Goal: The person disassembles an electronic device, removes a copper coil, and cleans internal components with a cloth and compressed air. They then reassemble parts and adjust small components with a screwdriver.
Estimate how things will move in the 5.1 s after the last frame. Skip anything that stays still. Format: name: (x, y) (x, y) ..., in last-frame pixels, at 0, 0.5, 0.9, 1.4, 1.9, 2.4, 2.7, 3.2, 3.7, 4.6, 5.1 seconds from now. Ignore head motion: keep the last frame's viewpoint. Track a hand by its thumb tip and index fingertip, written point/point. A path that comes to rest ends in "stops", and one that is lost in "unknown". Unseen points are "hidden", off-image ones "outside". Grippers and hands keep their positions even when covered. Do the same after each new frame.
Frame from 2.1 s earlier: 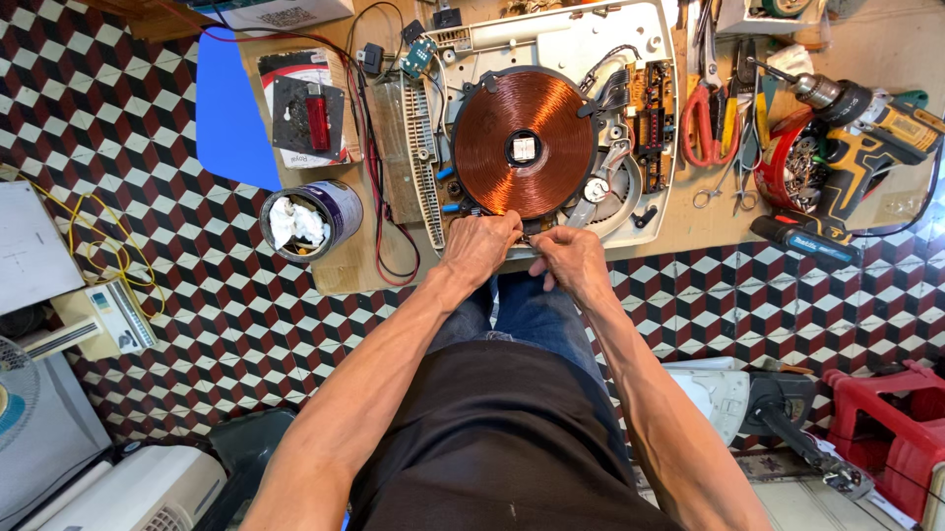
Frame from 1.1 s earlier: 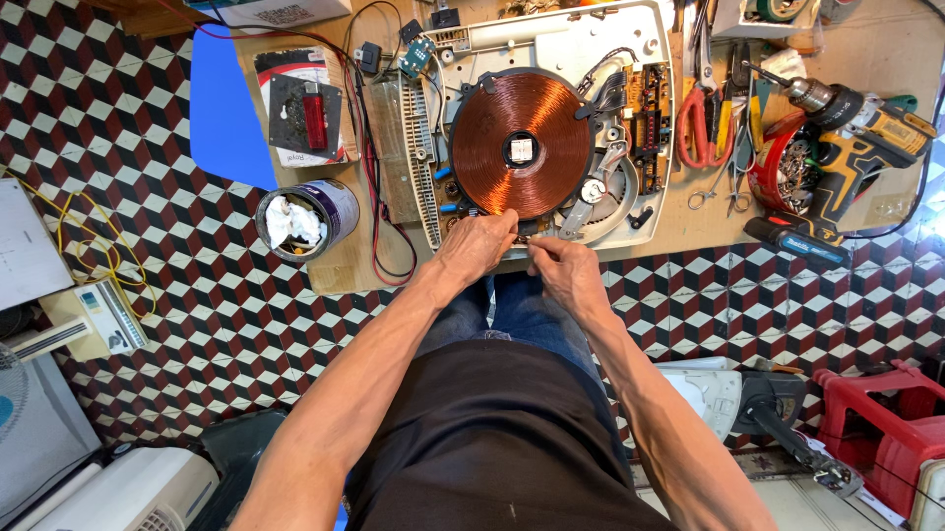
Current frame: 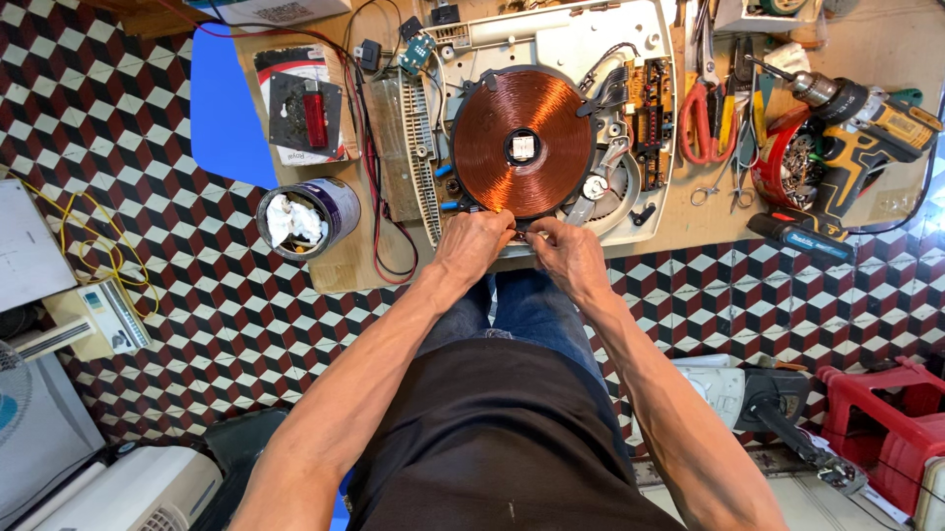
round copper induction coil: (523, 145) (523, 145) (523, 145) (517, 157) (525, 151) (535, 159) (542, 159) (537, 149) (536, 155) (540, 139) (538, 132)
left hand: (513, 232)/(504, 227) (510, 229)/(504, 228) (508, 234)/(505, 232) (448, 153)/(441, 135) (464, 155)/(455, 155) (479, 175)/(471, 168) (485, 175)/(478, 165) (474, 163)/(462, 158) (472, 170)/(459, 162) (481, 162)/(463, 158) (475, 153)/(464, 151)
right hand: (533, 235)/(530, 234) (527, 231)/(533, 231) (525, 238)/(528, 233) (586, 163)/(596, 150) (588, 157)/(601, 148) (602, 154)/(601, 144) (609, 154)/(606, 144) (642, 118)/(636, 121) (652, 69)/(646, 82) (651, 54)/(654, 71) (652, 40)/(651, 49)

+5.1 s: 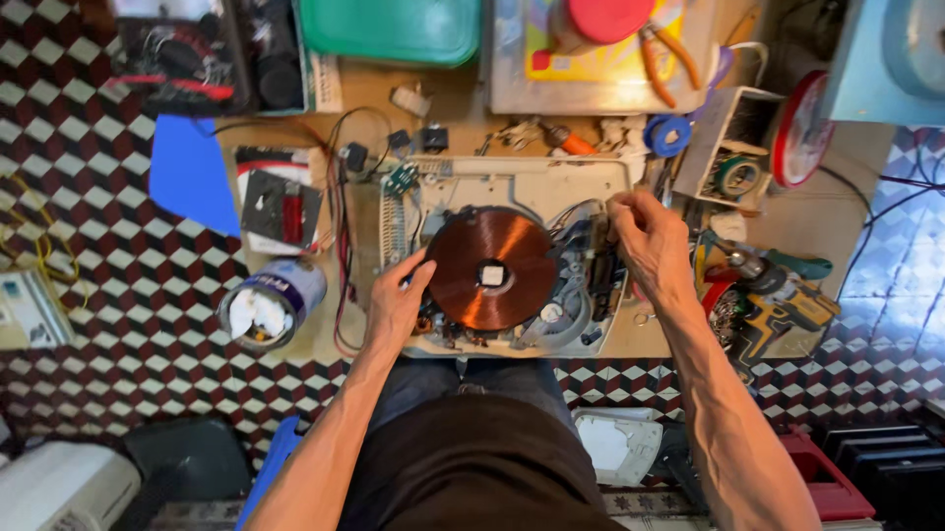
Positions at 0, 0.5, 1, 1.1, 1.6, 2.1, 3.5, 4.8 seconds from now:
round copper induction coil: (492, 270) (496, 290) (471, 313) (470, 313) (481, 302) (489, 298) (477, 316) (487, 277)
left hand: (431, 266)/(423, 251) (436, 313)/(431, 290) (440, 339)/(444, 311) (433, 336)/(436, 307) (412, 300)/(432, 301) (451, 290)/(472, 280) (430, 356)/(450, 317) (530, 299)/(529, 289)
right hand: (609, 213)/(609, 212) (575, 262)/(569, 253) (467, 274)/(496, 260) (472, 277)/(498, 268) (510, 286)/(542, 278) (524, 290)/(555, 294) (484, 271)/(506, 268) (664, 331)/(656, 322)

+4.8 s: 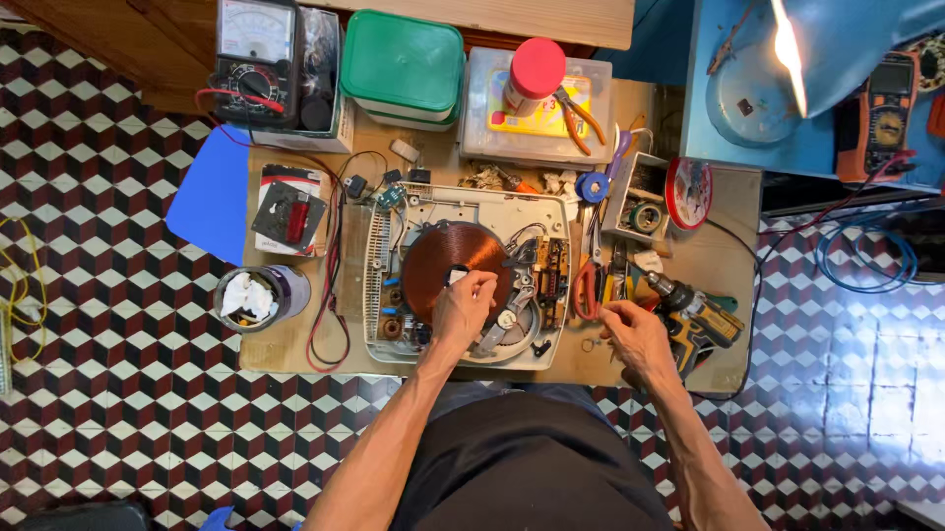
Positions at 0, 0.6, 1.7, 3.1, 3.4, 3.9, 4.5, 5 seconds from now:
round copper induction coil: (455, 273) (453, 286) (453, 286) (453, 286) (453, 286) (453, 286) (468, 286) (460, 290)
left hand: (491, 285)/(491, 282) (513, 269)/(506, 256) (531, 240)/(527, 227) (540, 244)/(537, 244) (541, 242)/(534, 243) (539, 227)/(534, 230) (436, 328)/(424, 324) (416, 328)/(404, 314)
right hand: (604, 312)/(599, 314) (585, 262)/(577, 265) (584, 266)/(577, 270) (564, 238)/(561, 245) (566, 236)/(564, 242) (565, 237)/(562, 243) (541, 263)/(535, 262) (511, 267)/(509, 262)

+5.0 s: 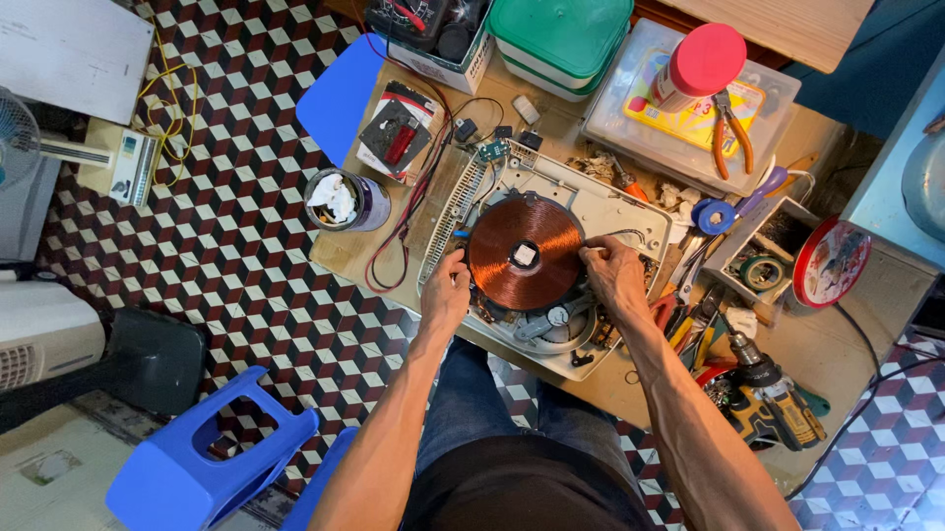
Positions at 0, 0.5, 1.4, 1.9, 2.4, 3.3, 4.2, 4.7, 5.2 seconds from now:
round copper induction coil: (524, 254) (528, 247) (443, 369) (437, 416) (442, 414) (439, 421) (429, 424) (420, 291) (468, 199)
white induction cooker base with circuit boards: (543, 258) (543, 258) (543, 258) (543, 258) (543, 258) (537, 298) (555, 333) (575, 296) (604, 287)
small white cloth: hidden hidden hidden hidden (426, 491) (414, 493) (394, 495) (394, 371) (394, 217)
left hand: (466, 269)/(461, 252) (467, 251)/(475, 238) (389, 311)/(429, 306) (412, 442)/(422, 464) (417, 442)/(433, 455) (412, 470)/(402, 441) (376, 448)/(388, 441) (369, 291)/(377, 303) (424, 176)/(414, 211)
right hand: (586, 250)/(586, 245) (589, 245)/(593, 245) (482, 456)/(480, 440) (476, 494)/(472, 486) (479, 496)/(468, 474) (595, 239)/(601, 227) (616, 265)/(626, 288) (688, 286)/(676, 310) (708, 326)/(686, 338)

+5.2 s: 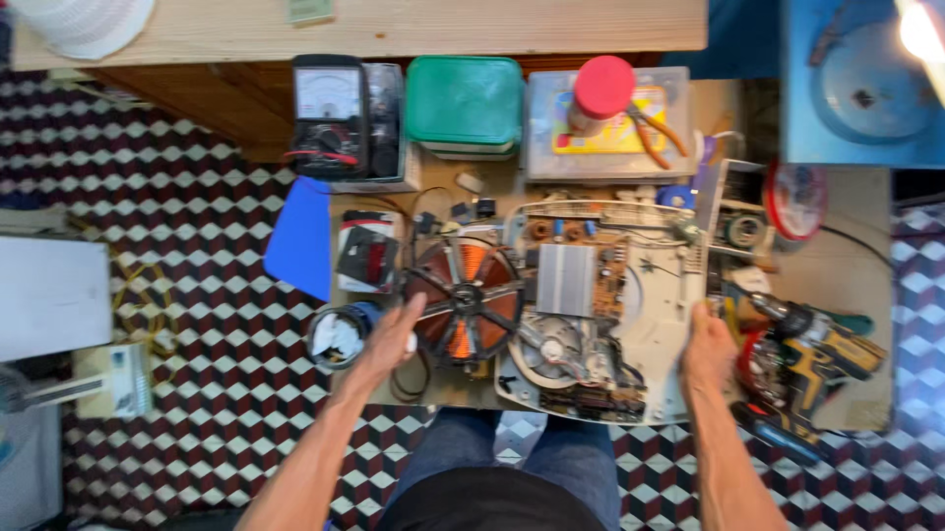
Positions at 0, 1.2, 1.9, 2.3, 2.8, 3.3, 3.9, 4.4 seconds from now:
small white cloth: (411, 342) hidden (584, 359) (660, 381) (650, 377) (608, 392) (604, 400) (580, 421)
left hand: (423, 297)/(423, 327) (424, 284)/(430, 293) (580, 351)/(604, 322) (640, 387)/(657, 363) (651, 381)/(648, 370) (601, 367)/(606, 379) (600, 392)/(604, 391) (583, 409)/(593, 401)
right hand: (705, 307)/(693, 324) (674, 406)/(666, 402) (592, 366)/(590, 358) (682, 386)/(684, 377) (684, 379)/(693, 363) (624, 384)/(616, 383) (626, 389)/(619, 387) (597, 409)/(592, 407)

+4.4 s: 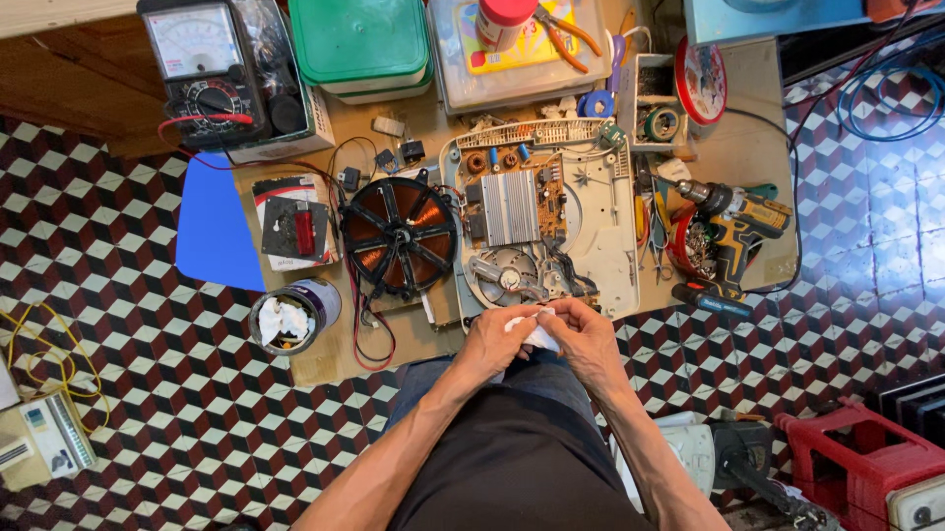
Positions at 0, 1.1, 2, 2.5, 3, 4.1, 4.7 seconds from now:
small white cloth: (533, 332) (540, 314) (743, 281) (762, 219) hidden outside (925, 124)
left hand: (534, 320)/(542, 310) (526, 306)/(535, 301) (745, 264)/(745, 261) (763, 200)/(754, 194) unknown
right hand: (545, 316)/(541, 316) (623, 285)/(614, 285) outside outside outside outside outside

